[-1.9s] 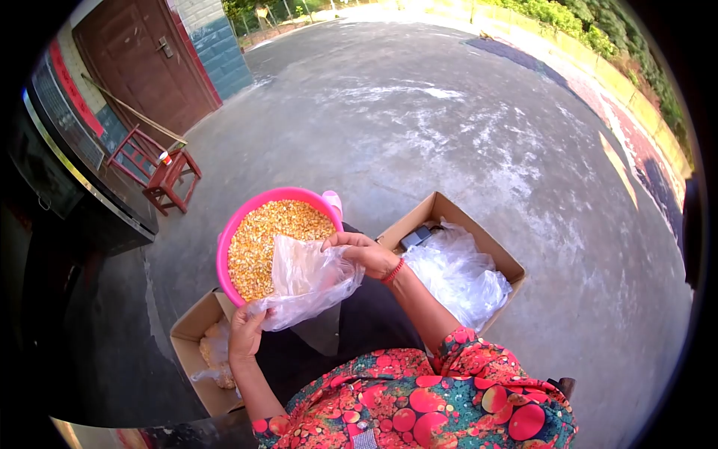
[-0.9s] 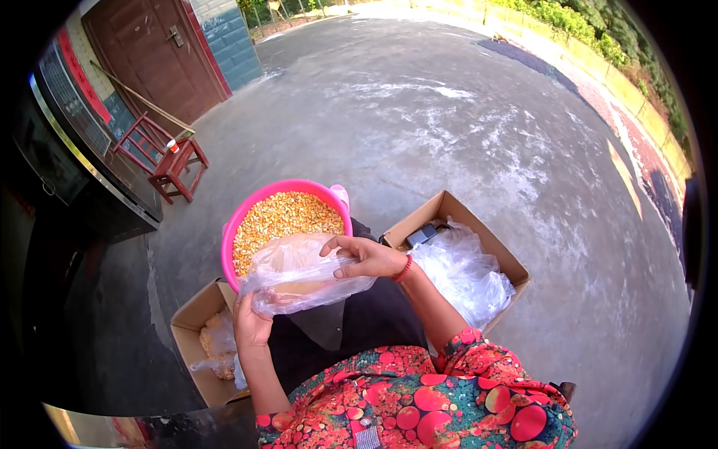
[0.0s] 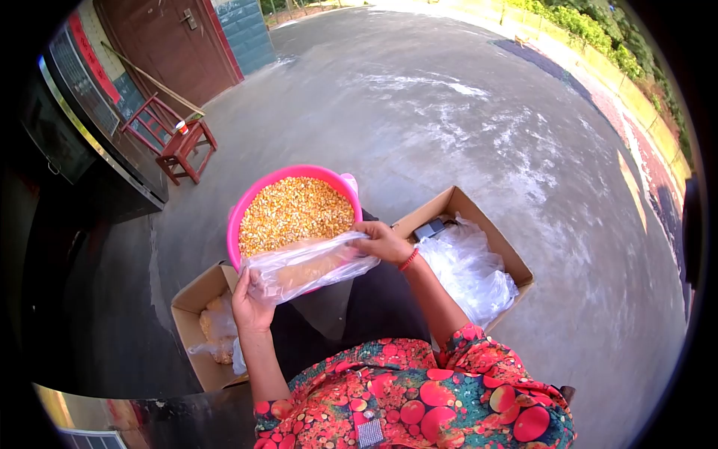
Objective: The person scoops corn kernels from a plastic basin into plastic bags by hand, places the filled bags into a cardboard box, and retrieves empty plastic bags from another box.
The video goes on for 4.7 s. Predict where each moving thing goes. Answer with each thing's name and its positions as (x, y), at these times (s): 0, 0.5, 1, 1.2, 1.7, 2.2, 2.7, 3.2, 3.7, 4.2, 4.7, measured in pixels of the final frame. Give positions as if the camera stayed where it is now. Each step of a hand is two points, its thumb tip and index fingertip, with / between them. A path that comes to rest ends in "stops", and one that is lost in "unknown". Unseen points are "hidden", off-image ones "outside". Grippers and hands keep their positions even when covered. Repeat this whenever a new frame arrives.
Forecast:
clear plastic bag: (309, 268) (307, 271) (306, 264) (295, 268) (265, 250) (283, 249) (279, 248) (282, 256) (292, 245) (291, 259) (295, 256)
left hand: (244, 269)/(252, 260) (260, 274)/(261, 262) (272, 266)/(282, 269) (254, 268)/(266, 269) (243, 265)/(259, 264) (249, 244)/(263, 247) (258, 244)/(235, 226) (266, 258)/(259, 241) (271, 265)/(267, 244) (269, 270)/(275, 254) (274, 261)/(271, 248)
right hand: (348, 244)/(346, 245) (342, 235)/(339, 234) (299, 289)/(286, 278) (315, 280)/(305, 260) (269, 253)/(269, 239) (286, 268)/(285, 266) (284, 261)/(284, 250) (288, 281)/(280, 276) (292, 259)/(279, 249) (285, 250)/(271, 245) (297, 219)/(292, 215)

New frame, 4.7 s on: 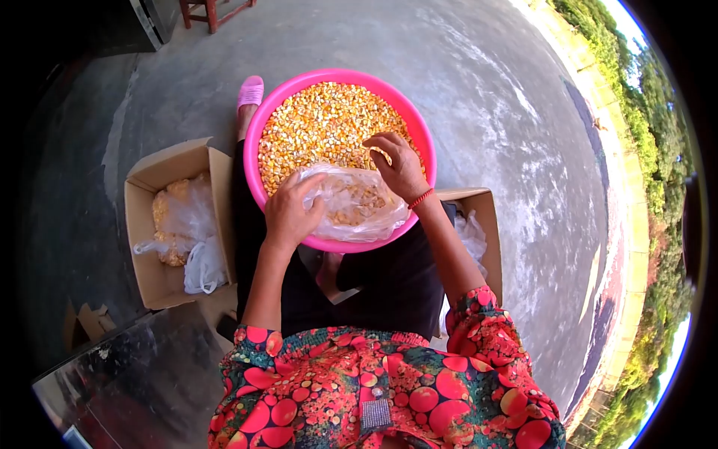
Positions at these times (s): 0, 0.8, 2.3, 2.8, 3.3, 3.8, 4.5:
handful of corn kernels: hidden (390, 142) hidden (373, 133) (350, 202) hidden hidden
right hand: (373, 155)/(369, 146) (392, 125)/(382, 128) (344, 124)/(353, 117) (373, 113)/(363, 117) (338, 196)/(337, 206) (324, 128)/(323, 109) (356, 139)/(361, 137)

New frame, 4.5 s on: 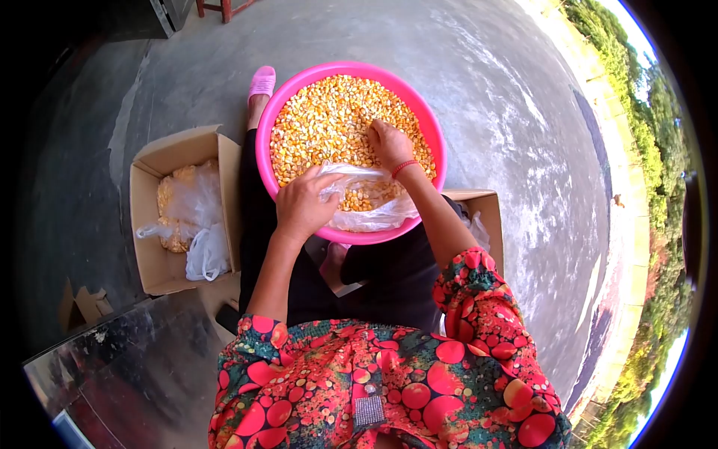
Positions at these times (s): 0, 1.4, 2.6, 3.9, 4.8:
handful of corn kernels: hidden hidden (384, 165) hidden (406, 135)
right hand: (369, 132)/(374, 131) (410, 139)/(407, 126) (375, 147)/(370, 159) (379, 135)/(382, 127) (409, 115)/(400, 125)

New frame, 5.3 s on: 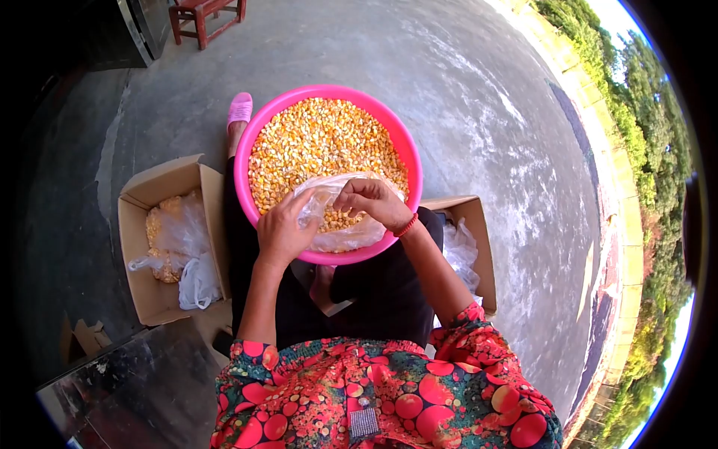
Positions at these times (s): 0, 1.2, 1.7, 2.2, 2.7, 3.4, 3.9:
clear plastic bag: (343, 217) (343, 213) (344, 212) (341, 210) (354, 204) (343, 213) (336, 203)
left hand: (317, 219)/(313, 189) (313, 219)/(311, 192) (311, 216)/(310, 192) (308, 214)/(306, 195) (313, 214)/(309, 199) (305, 215)/(307, 197) (295, 182)/(301, 152)
right hand: (343, 197)/(340, 206) (367, 158)/(372, 160) (374, 131)/(372, 146) (307, 214)/(299, 189) (276, 248)/(263, 221) (388, 202)/(400, 177) (385, 201)/(395, 180)

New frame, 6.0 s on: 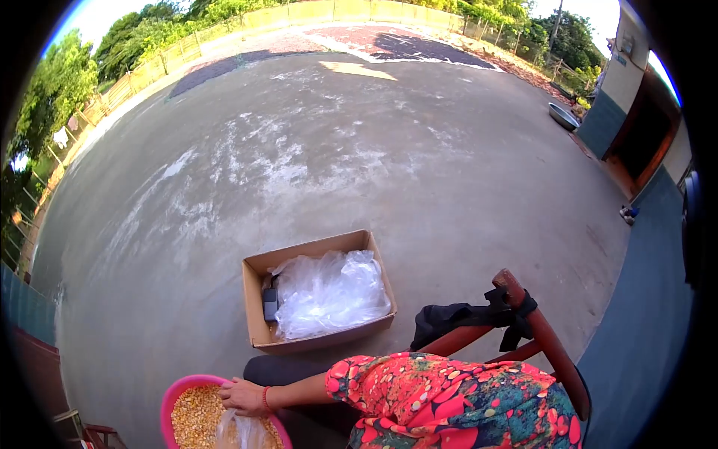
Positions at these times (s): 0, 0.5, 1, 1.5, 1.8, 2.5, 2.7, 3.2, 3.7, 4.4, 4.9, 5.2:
clear plastic bag: (245, 432) outside outside outside outside outside stops
pink plastic basin of corn kernels: (224, 424) (228, 435) stops
handful of corn kernels: hidden hidden hidden hidden hidden hidden hidden hidden (188, 437) (193, 423) (196, 414) (197, 409)
left hand: (211, 448)/outside outside outside outside outside outside outside outside stops
right hand: (239, 413)/(233, 407) (239, 413)/(229, 408) (229, 423)/(220, 421) (235, 433)/(221, 428) outside (221, 442)/(215, 440) (197, 428)/(190, 427) (208, 424)/(207, 418) (174, 432)/(181, 440) (199, 418)/(195, 415) (205, 420)/(207, 418) (181, 406)/(186, 412)

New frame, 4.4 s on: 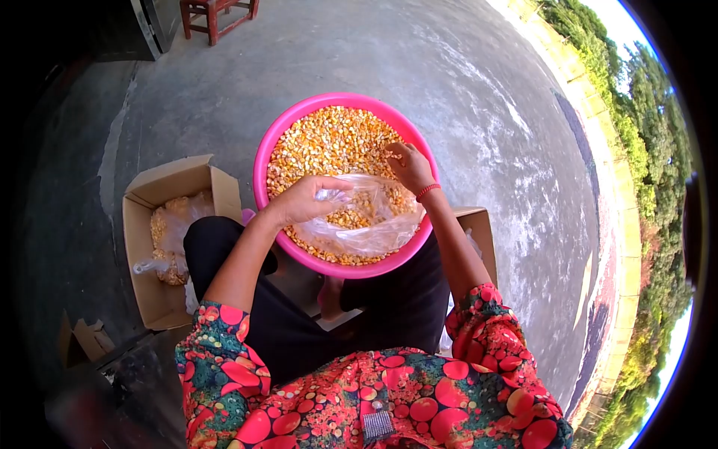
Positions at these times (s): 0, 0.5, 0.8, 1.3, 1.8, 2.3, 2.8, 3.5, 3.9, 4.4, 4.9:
handful of corn kernels: (405, 158) (406, 161) (407, 163) (359, 201) (385, 182) (404, 168) (390, 176) hidden hidden (405, 175) (360, 205)
right hand: (387, 158)/(386, 152) (377, 163)/(376, 164) (410, 141)/(402, 146) (352, 185)/(345, 196) (384, 173)/(382, 166) (406, 151)/(399, 154) (391, 154)/(381, 162) (395, 166)/(391, 153) (384, 176)/(389, 177) (407, 153)/(401, 158) (357, 195)/(349, 197)

